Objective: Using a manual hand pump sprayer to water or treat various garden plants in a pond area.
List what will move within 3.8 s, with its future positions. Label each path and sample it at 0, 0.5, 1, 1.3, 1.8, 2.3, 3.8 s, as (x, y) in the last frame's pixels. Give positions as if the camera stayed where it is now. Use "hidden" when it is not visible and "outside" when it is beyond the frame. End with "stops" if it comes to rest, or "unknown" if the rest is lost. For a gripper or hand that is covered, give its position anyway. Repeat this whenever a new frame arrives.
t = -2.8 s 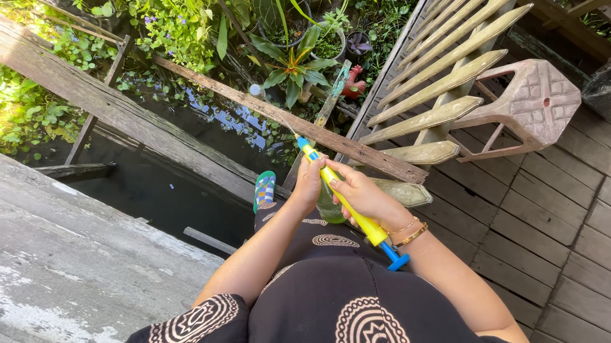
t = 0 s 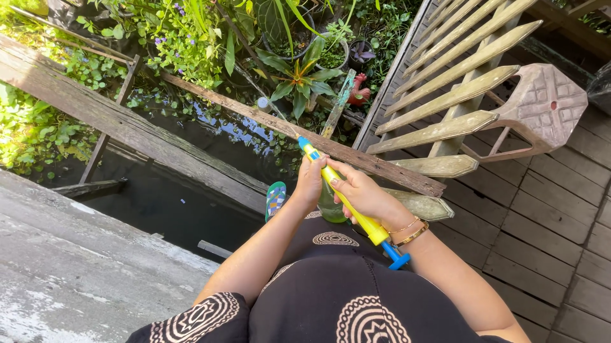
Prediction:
yellow and blue pump sprayer with green bottle: hidden (350, 198) (359, 199) (367, 199) (381, 203) (384, 210) (383, 217)

